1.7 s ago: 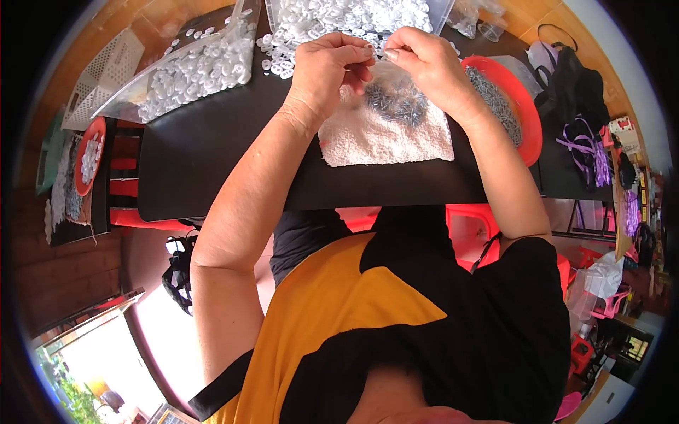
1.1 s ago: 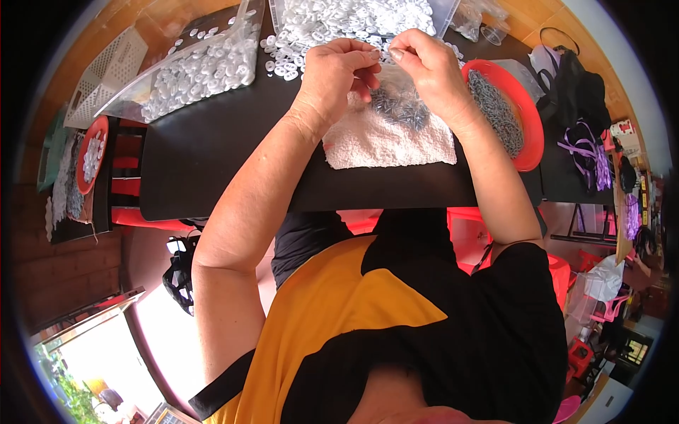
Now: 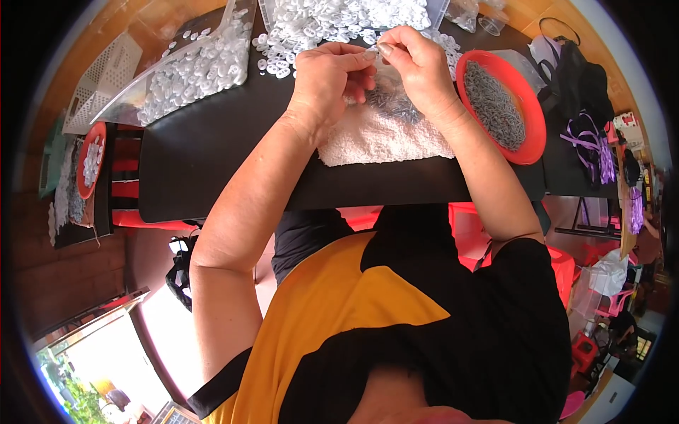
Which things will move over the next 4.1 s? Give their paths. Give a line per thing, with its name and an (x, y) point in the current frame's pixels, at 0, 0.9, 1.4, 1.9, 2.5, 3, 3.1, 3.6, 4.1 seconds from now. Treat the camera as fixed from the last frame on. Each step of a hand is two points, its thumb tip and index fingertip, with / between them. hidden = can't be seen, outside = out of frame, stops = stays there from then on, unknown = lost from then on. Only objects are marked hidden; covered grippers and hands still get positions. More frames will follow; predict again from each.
left hand: (367, 54)/(368, 56) (345, 43)/(346, 48) (350, 46)/(350, 50) (350, 46)/(350, 51) (352, 46)/(352, 51) (352, 47)/(352, 52) (351, 47)/(353, 51) (365, 45)/(364, 51) (370, 48)/(368, 54)
right hand: (382, 49)/(384, 45) (416, 34)/(414, 32) (398, 49)/(385, 45) (397, 51)/(392, 43) (402, 59)/(396, 56) (384, 67)/(391, 62) (382, 67)/(388, 61) (392, 38)/(388, 41) (391, 42)/(385, 44)

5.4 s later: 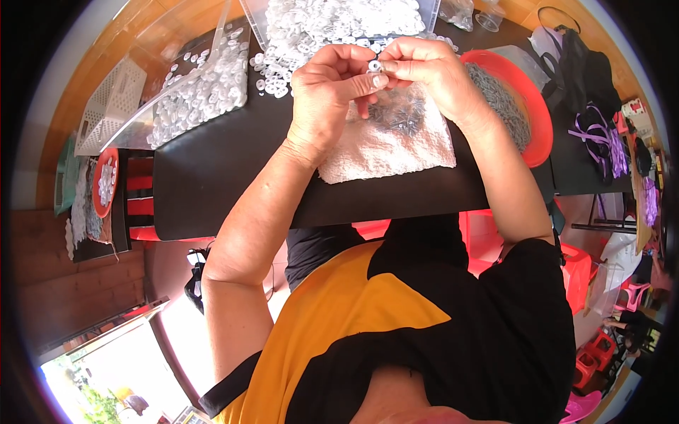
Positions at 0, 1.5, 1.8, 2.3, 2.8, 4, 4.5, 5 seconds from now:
small white plastic button: (375, 67) (338, 60) (338, 63) (336, 62) (337, 58) (365, 66) (373, 64) (371, 67)
left hand: (383, 74)/(374, 62) (332, 67)/(335, 58) (333, 68)/(336, 59) (330, 69)/(334, 55) (330, 73)/(331, 52) (361, 68)/(354, 54) (370, 67)/(369, 67) (367, 66)/(370, 73)
right hand: (388, 63)/(383, 70) (340, 69)/(346, 67) (341, 70)/(348, 69) (339, 76)/(346, 69) (342, 73)/(350, 66) (378, 61)/(374, 61) (383, 60)/(384, 59) (378, 67)/(378, 65)

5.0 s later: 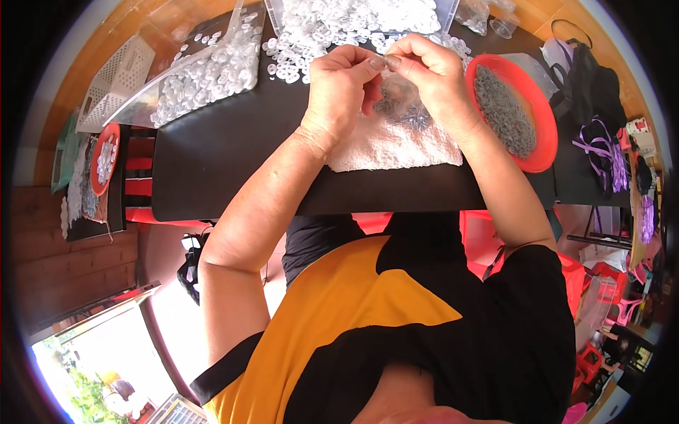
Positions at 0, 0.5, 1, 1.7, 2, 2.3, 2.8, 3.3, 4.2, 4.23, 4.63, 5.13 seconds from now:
small white plastic button: (384, 61) (384, 54) (384, 54) (384, 55) (388, 55) (390, 53) (395, 66) (396, 72) (395, 74) (394, 73) (386, 73) (400, 69)
left hand: (380, 60)/(382, 67) (380, 55)/(381, 63) (379, 53)/(379, 61) (380, 54)/(379, 61) (381, 55)/(381, 60) (389, 63)/(381, 57) (400, 74)/(395, 52) (404, 84)/(400, 64) (406, 86)/(398, 66) (406, 86)/(398, 66) (398, 80)/(387, 69) (407, 85)/(401, 59)
right hand: (390, 62)/(390, 61) (413, 43)/(404, 37) (411, 50)/(401, 33) (406, 54)/(395, 37) (401, 57)/(392, 42) (406, 53)/(394, 43) (409, 60)/(396, 34) (408, 67)/(392, 43) (406, 66)/(397, 86) (406, 67)/(396, 86) (400, 67)/(389, 82) (406, 56)/(398, 76)

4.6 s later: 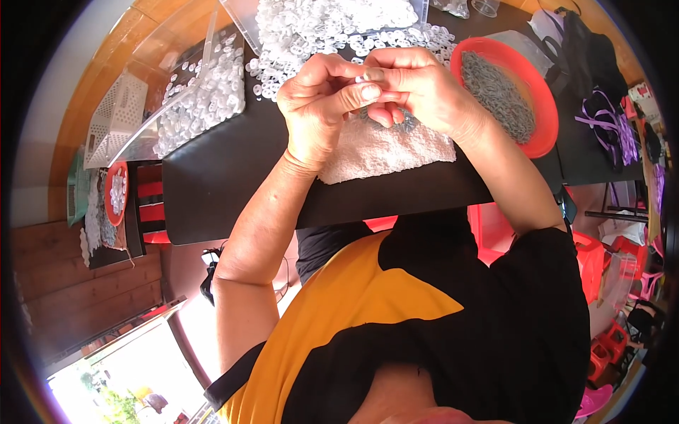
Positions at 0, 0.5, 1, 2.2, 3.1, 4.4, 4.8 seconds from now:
small white plastic button: (361, 79) (375, 72) (363, 77) (337, 57) (363, 74) hidden hidden
left hand: (373, 85)/(362, 75) (383, 89)/(373, 62) (366, 87)/(363, 70) (327, 51)/(329, 55) (368, 86)/(358, 66) (302, 61)/(300, 56) (316, 61)/(318, 62)
right hand: (373, 71)/(366, 88) (379, 58)/(376, 79) (367, 68)/(373, 85) (335, 64)/(344, 77) (379, 61)/(372, 80) (494, 400)/outside (477, 350)/(434, 364)

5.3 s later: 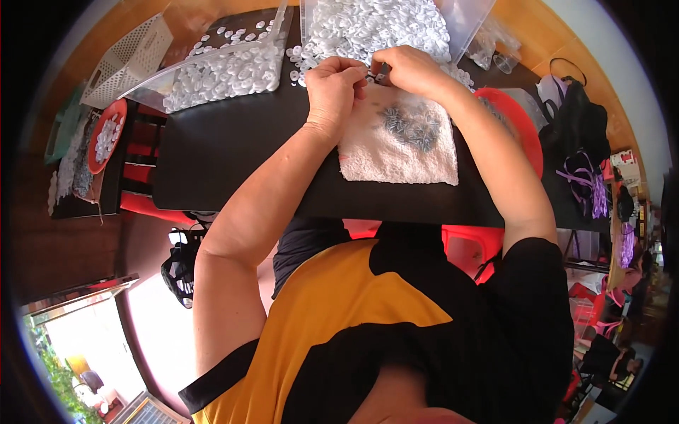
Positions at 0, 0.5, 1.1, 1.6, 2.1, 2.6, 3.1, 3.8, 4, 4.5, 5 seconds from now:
small white plastic button: hidden hidden hidden (381, 65) (385, 79) (386, 81) (398, 87) (399, 87) (401, 87) (379, 78) (383, 80)
left hand: (363, 68)/(364, 68) (364, 70)/(367, 69) (365, 70)/(366, 70) (375, 65)/(376, 70) (380, 76)/(380, 79) (383, 79)/(381, 80) (396, 85)/(395, 87) (395, 87)/(399, 90) (395, 85)/(398, 88) (372, 73)/(374, 76) (378, 77)/(378, 78)
right hand: (389, 75)/(380, 72) (389, 66)/(383, 64) (387, 64)/(385, 62) (383, 68)/(385, 69) (423, 100)/(425, 97) (412, 99)/(415, 96) (403, 92)/(405, 91) (407, 91)/(406, 85) (410, 89)/(410, 83) (406, 108)/(403, 103) (404, 108)/(404, 103)

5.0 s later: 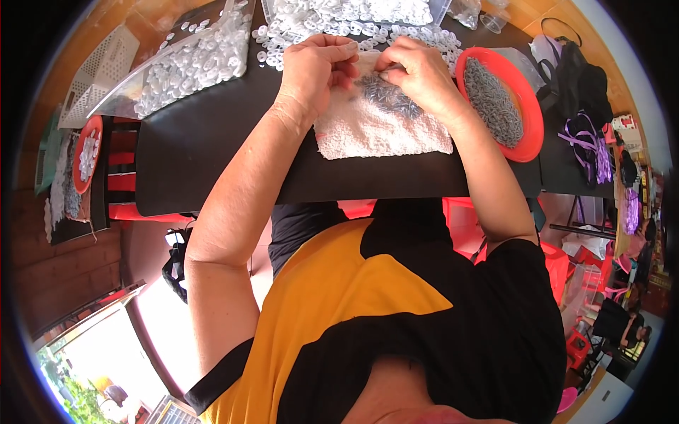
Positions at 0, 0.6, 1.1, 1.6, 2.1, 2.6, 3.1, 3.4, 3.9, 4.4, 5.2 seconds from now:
small white plastic button: (358, 47) (373, 51) (375, 53) (370, 53) (377, 53) (377, 55) hidden hidden hidden hidden hidden
small white plastic button: hidden hidden hidden hidden hidden hidden hidden hidden hidden (393, 65) (368, 45)
left hand: (352, 44)/(352, 45) (367, 51)/(367, 51) (370, 53)/(370, 52) (369, 54)/(368, 53) (370, 53)/(370, 54) (373, 56)/(374, 60) (349, 44)/(351, 49) (333, 41)/(337, 44) (332, 40)/(335, 44) (339, 42)/(339, 46) (356, 42)/(355, 46)
right hand: (386, 74)/(385, 69) (387, 54)/(387, 50) (386, 56)/(388, 52) (384, 55)/(380, 51) (386, 55)/(388, 52) (387, 59)/(387, 55) (389, 40)/(390, 36) (367, 27)/(361, 24) (374, 30)/(372, 26) (409, 49)/(404, 45) (382, 36)/(379, 37)

